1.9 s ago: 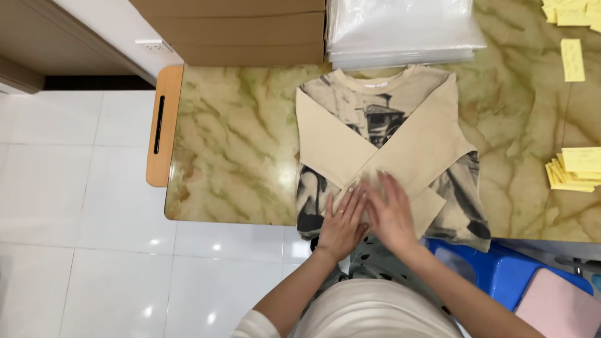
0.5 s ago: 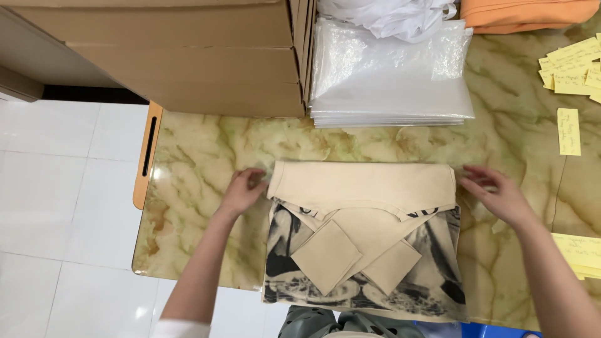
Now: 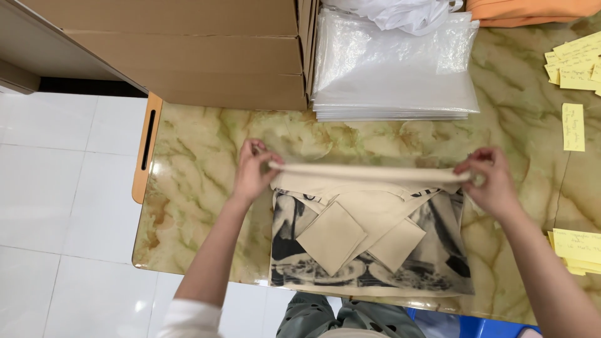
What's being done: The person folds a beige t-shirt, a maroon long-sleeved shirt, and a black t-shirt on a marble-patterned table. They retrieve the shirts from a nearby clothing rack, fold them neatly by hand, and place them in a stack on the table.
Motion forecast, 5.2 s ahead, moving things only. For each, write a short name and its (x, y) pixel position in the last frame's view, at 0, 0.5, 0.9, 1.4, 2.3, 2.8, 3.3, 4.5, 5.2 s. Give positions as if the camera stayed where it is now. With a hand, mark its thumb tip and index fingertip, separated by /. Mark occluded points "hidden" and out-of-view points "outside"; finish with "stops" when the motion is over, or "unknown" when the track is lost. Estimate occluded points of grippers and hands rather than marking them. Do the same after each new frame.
beige printed long-sleeved t-shirt: (370, 228) (373, 229) (372, 227) (371, 227) (370, 234) (367, 249) (365, 251) (370, 251) (397, 253)
left hand: (282, 170)/(281, 162) (294, 182)/(286, 157) (292, 185)/(287, 169) (292, 191)/(287, 173) (292, 218)/(288, 197) (288, 256)/(283, 250) (268, 257)/(284, 245) (292, 264)/(275, 252) (434, 231)/(423, 233)
right hand: (463, 182)/(457, 171) (433, 193)/(438, 158) (449, 184)/(432, 172) (434, 185)/(433, 156) (440, 215)/(441, 192) (445, 256)/(448, 248) (444, 268)/(443, 257) (355, 281)/(361, 257) (418, 255)/(393, 249)

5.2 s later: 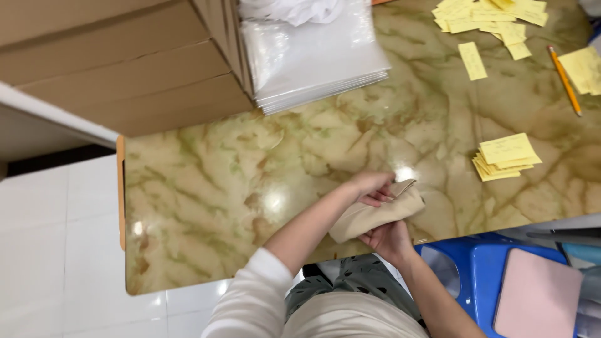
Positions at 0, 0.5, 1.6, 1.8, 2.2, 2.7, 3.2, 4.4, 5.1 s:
beige printed long-sleeved t-shirt: (377, 213) (376, 196) (357, 203) (370, 185) (430, 52) (408, 15) (411, 3) (419, 0) (419, 0)
left hand: (396, 178)/(391, 186) (370, 208)/(365, 181) (330, 204)/(312, 209) (342, 178)/(327, 186) (406, 42)/(376, 67) (399, 8)/(366, 15) (398, 5)/(363, 7) (386, 190)/(387, 180) (533, 243)/(535, 232)
right hand: (391, 205)/(369, 207) (380, 189)/(388, 195) (379, 179)/(392, 181) (396, 162)/(399, 165) (467, 22)/(473, 22) (434, 5)/outside (438, 1)/outside (568, 260)/(543, 241) outside

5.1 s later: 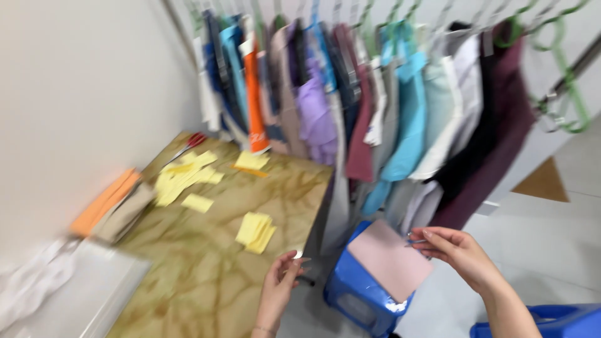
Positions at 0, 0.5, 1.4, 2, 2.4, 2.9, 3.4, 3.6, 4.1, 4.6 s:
maroon long-sleeved shirt: (493, 141) (493, 141) (560, 154) (564, 293) (518, 280) (495, 269) (493, 199) (493, 211) (509, 268) outside
green plastic hanger: (505, 39) (505, 39) (589, 79) (556, 165) (527, 202) outside (536, 62) (542, 67) outside hidden
left hand: (296, 262)/(297, 253) (406, 200)/(402, 195) (541, 129)/(537, 123) outside/(563, 251) outside/(574, 284) (513, 216)/(509, 232) (490, 181)/(477, 198) (481, 178)/(479, 183) (534, 240)/(517, 256) outside
right hand: (426, 233)/(413, 232) (549, 76)/(541, 69) (599, 78)/outside (544, 171)/(553, 170) (519, 166)/(516, 166) outside/(596, 77) (503, 22)/(512, 25) (499, 38)/(507, 42) (518, 283)/(519, 239) outside

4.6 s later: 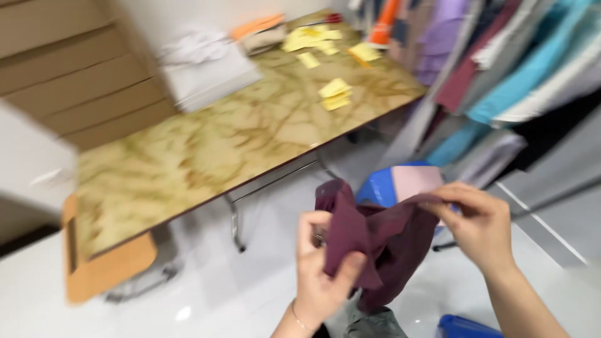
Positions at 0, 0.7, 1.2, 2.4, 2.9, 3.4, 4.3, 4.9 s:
maroon long-sleeved shirt: (380, 244) (357, 275) (394, 286) (278, 275) (297, 213) (259, 114) (257, 129) (264, 131)
left hand: (356, 254)/(353, 248) (295, 276)/(294, 253) (293, 295)/(295, 283) outside/(59, 321) (125, 257)/(124, 255) (120, 105)/(114, 113) (219, 123)/(210, 136) (226, 100)/(226, 106)
right hand: (422, 202)/(424, 200) (378, 235)/(369, 244) (451, 211)/(430, 200) (402, 168)/(403, 160) unknown

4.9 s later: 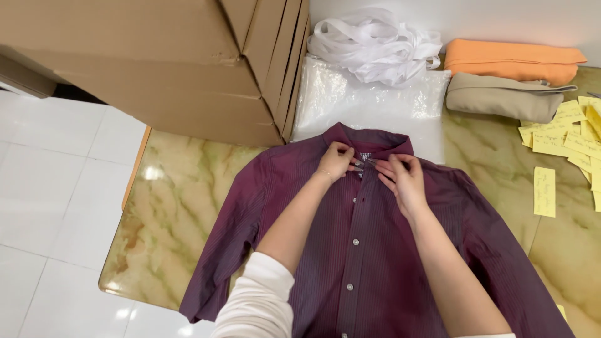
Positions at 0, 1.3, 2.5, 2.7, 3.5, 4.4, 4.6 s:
maroon long-sleeved shirt: (366, 249) (367, 242) (361, 246) (358, 252) (364, 271) (356, 247) (357, 248)
left hand: (352, 150)/(348, 149) (259, 320)/(256, 315) (195, 298)/(202, 306) (168, 297)/(183, 300) (299, 321)/(307, 320) (264, 231)/(266, 241) (267, 235)/(266, 246)
right hand: (392, 156)/(396, 157) outside (368, 307)/(371, 297) (346, 298)/(350, 290) outside outside outside

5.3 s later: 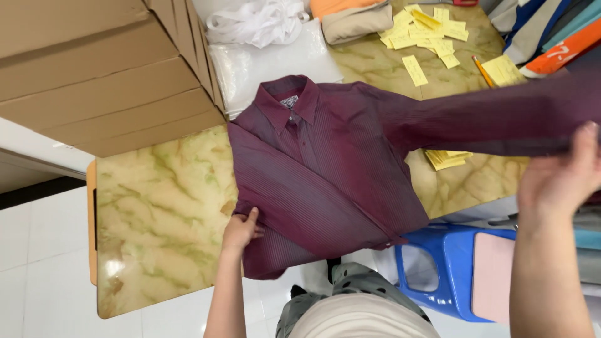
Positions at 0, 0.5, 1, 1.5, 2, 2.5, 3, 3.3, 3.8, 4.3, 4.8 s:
maroon long-sleeved shirt: (319, 178) (322, 183) (318, 177) (319, 173) (316, 166) (324, 185) (330, 193) (330, 193) (328, 184) (335, 197) (336, 200)
left hand: (255, 206)/(251, 218) (297, 218)/(297, 218) (298, 232)/(294, 235) (232, 173)/(227, 179) (237, 130)/(235, 133) (235, 175)/(235, 170) (253, 171)/(229, 181) (242, 160)/(236, 161) (250, 156)/(232, 148) (264, 176)/(265, 165) (274, 179)/(263, 165)
right hand: (573, 130)/(582, 116) (350, 251)/(348, 231) (392, 147)/(392, 150) (395, 112)/(395, 111) (355, 93)/(353, 91) (398, 119)/(392, 120) (371, 121)/(383, 132) (382, 129)/(379, 125) (364, 116)/(374, 97) (374, 141)/(360, 137) (373, 149)/(363, 130)

